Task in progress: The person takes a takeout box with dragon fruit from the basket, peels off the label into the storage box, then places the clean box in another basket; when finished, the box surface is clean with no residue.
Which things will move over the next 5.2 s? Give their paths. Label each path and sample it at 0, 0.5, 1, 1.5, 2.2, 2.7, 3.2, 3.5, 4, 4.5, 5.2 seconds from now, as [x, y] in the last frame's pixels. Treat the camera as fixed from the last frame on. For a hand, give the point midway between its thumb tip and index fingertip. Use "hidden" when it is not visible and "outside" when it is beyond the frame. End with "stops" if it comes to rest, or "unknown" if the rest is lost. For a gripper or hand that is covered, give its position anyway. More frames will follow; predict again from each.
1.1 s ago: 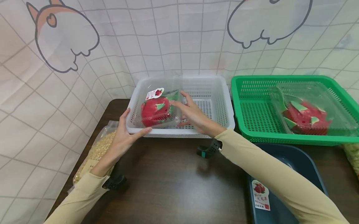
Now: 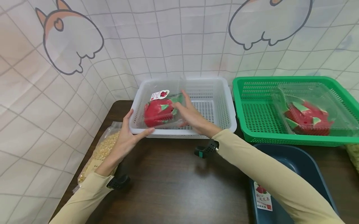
clear plastic takeout box with dragon fruit: [163, 106] [163, 101] [173, 95] [178, 147] [208, 172] [205, 177] [201, 179] [195, 178] [191, 177] [196, 176] [200, 168]
white dragon fruit label sticker: [160, 95] [164, 87] [172, 78] [174, 126] [203, 163] [200, 176] [194, 178] [188, 171] [187, 168] [193, 166] [197, 160]
left hand: [143, 119] [142, 118] [142, 119] [143, 119] [134, 116] [167, 138] [168, 141] [162, 140] [159, 145] [165, 147] [168, 145]
right hand: [177, 97] [183, 93] [200, 85] [211, 117] [234, 142] [228, 148] [222, 149] [228, 142] [224, 151] [224, 150] [223, 142]

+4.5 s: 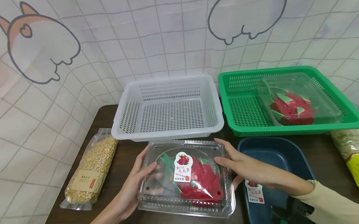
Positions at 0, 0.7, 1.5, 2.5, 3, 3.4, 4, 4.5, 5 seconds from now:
clear plastic takeout box with dragon fruit: [186, 177] [190, 169] stops
white dragon fruit label sticker: [183, 167] [187, 161] stops
left hand: [154, 150] [157, 148] [157, 147] [172, 160] stops
right hand: [213, 149] [212, 140] [212, 137] [212, 136] [215, 137] [218, 146] [182, 149] stops

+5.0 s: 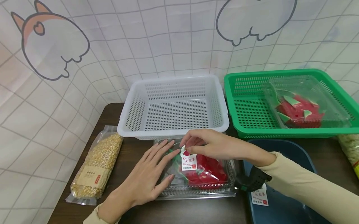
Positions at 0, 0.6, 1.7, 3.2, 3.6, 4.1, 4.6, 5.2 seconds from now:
white dragon fruit label sticker: [188, 159] [189, 159] [189, 159] [189, 165] [208, 174] [263, 183] [280, 188] [278, 184]
right hand: [184, 148] [184, 147] [182, 144] [187, 160] [210, 163] [264, 168] [273, 174] [271, 171]

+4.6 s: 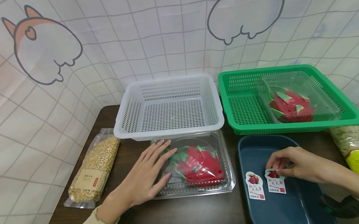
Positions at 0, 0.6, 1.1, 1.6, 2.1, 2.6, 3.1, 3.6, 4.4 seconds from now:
right hand: [269, 169] [266, 166] [266, 167] [264, 162] [232, 154] [221, 148] [219, 149] [218, 150] [226, 154]

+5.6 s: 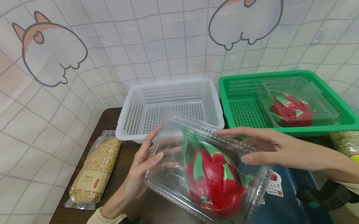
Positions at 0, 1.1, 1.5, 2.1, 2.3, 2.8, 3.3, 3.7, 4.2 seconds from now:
clear plastic takeout box with dragon fruit: [208, 171] [252, 159] [289, 105] [269, 91] [264, 87] [260, 96] [258, 99] [255, 101] [253, 102]
left hand: [163, 137] [192, 130] [202, 136] [231, 126] [232, 119] stops
right hand: [229, 143] [262, 122] [308, 92] unknown

